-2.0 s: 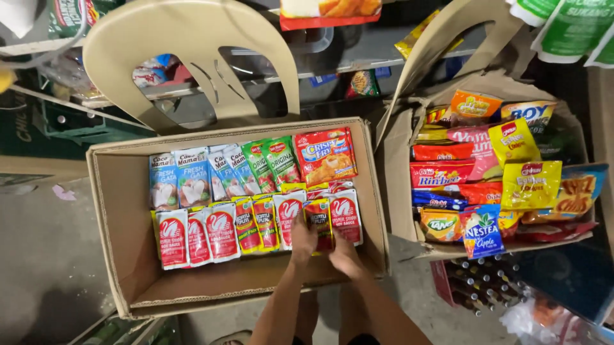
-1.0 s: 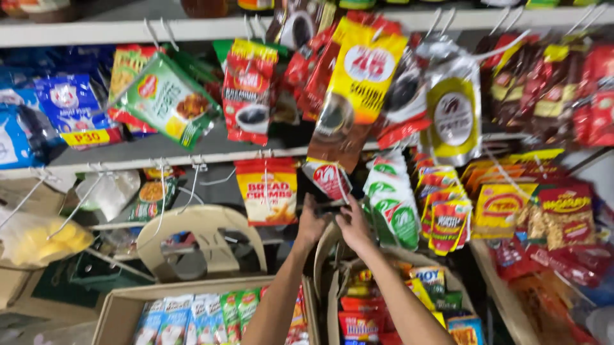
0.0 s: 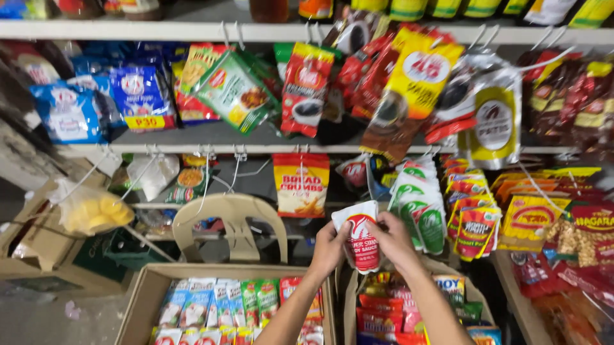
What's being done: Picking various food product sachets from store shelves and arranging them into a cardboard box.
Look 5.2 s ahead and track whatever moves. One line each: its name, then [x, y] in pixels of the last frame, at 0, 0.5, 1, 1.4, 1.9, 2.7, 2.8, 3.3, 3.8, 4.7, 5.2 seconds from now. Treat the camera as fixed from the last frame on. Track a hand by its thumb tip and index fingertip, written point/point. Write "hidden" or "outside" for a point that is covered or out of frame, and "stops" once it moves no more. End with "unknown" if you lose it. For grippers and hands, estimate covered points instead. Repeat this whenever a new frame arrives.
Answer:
red Silver Swan soy sauce pouch: [361, 238] [287, 323] outside outside outside outside outside outside stops
red Silver Swan soy sauce pouch: [353, 172] [353, 172] [353, 172] [353, 172] [353, 172] [356, 184] [356, 185] [358, 192] [362, 187] [377, 220] [333, 309]
left hand: [349, 223]/[353, 221] [280, 306]/[276, 296] outside/[240, 337] outside/[249, 336] outside [352, 205]/[335, 188] [350, 193]/[338, 179] [353, 190]/[350, 188] [357, 181]/[352, 178] [365, 189]/[368, 194] [316, 273]/[320, 274]
right hand: [366, 226]/[370, 226] outside outside outside outside [361, 213]/[368, 202] [363, 198]/[370, 190] [369, 187]/[371, 184] [371, 183]/[370, 182] [386, 210]/[386, 201] outside/[324, 334]

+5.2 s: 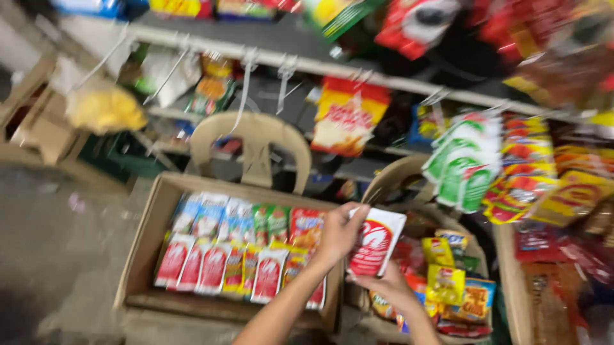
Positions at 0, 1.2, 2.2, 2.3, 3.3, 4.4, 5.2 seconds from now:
red Silver Swan soy sauce pouch: [374, 243] [265, 272] hidden hidden hidden hidden hidden
green Silver Swan vinegar pouch: [474, 187] [474, 187] [474, 187] [474, 187] [477, 193] [319, 273] [235, 299]
left hand: [363, 208]/[364, 209] [235, 284]/[229, 257] [442, 243]/[443, 228] [450, 233]/[449, 218] [484, 181]/[479, 176] [302, 251]/[318, 254] [217, 276]/[235, 275]
right hand: [357, 278]/[355, 263] [259, 297]/[260, 296] [452, 244]/[443, 240] [462, 234]/[454, 229] [480, 204]/[476, 192] [317, 311]/[320, 272] [230, 335]/[235, 305]

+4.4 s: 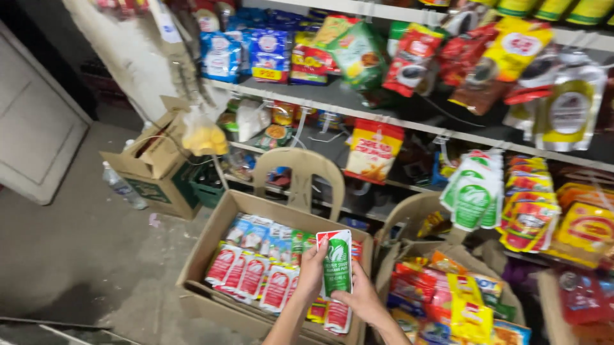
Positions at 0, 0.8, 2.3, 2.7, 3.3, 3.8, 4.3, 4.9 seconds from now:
green Silver Swan vinegar pouch: [336, 263] [266, 278] [232, 246] [243, 235] [252, 259] [254, 279] [248, 278] hidden
left hand: [324, 240]/[337, 245] [258, 254]/[271, 258] [236, 229]/[243, 230] [241, 219]/[249, 222] [245, 251]/[249, 240] [248, 278]/[252, 262] [240, 282]/[247, 272] [295, 285]/[303, 278]
right hand: [331, 295]/[337, 265] [259, 307]/[266, 286] [218, 267]/[224, 251] [225, 254]/[235, 241] [249, 271]/[255, 267] [247, 295]/[259, 289] [256, 306]/[262, 299] [315, 319]/[317, 317]

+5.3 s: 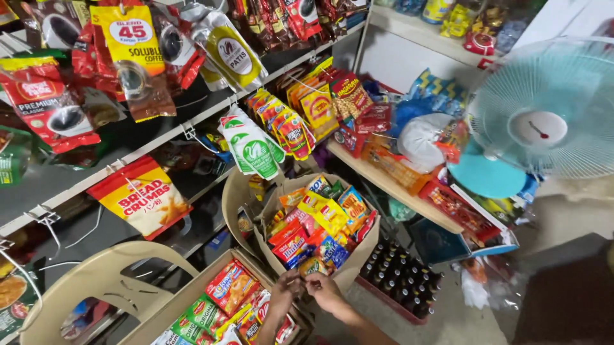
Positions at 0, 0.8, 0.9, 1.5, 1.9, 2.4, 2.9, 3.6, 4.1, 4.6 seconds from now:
green Silver Swan vinegar pouch: [259, 156] [259, 156] [259, 156] [267, 147] [273, 157] [282, 214] [222, 303] outside outside outside
left hand: [297, 280]/[296, 270] [274, 210]/[270, 202] [273, 195]/[265, 187] [269, 156]/[256, 151] [271, 158]/[262, 154] [279, 217]/[273, 213] [244, 322]/[224, 316] outside outside outside
right hand: [306, 285]/[306, 280] [298, 212]/[297, 207] [297, 196]/[296, 192] [277, 154]/[277, 141] [282, 144]/[275, 149] [270, 183]/[274, 196] [216, 262]/[213, 279] outside outside outside

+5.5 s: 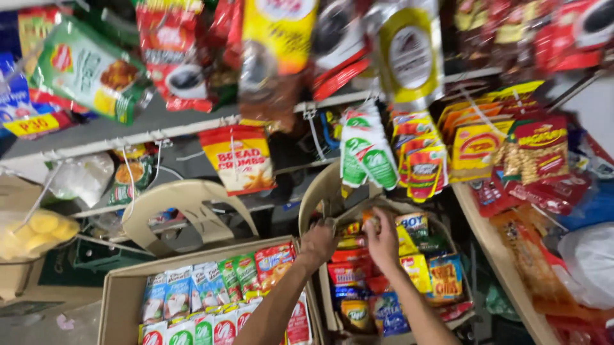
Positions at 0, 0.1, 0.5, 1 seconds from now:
green Silver Swan vinegar pouch: [380, 167] [380, 167] [375, 158] [383, 185]
left hand: [337, 236]/[329, 226] [347, 216]/[339, 199] [356, 160]/[348, 148] [373, 156]/[365, 158]
right hand: [366, 222]/[373, 209] [380, 202]/[390, 185] [381, 169]/[394, 148] [391, 168]/[386, 170]

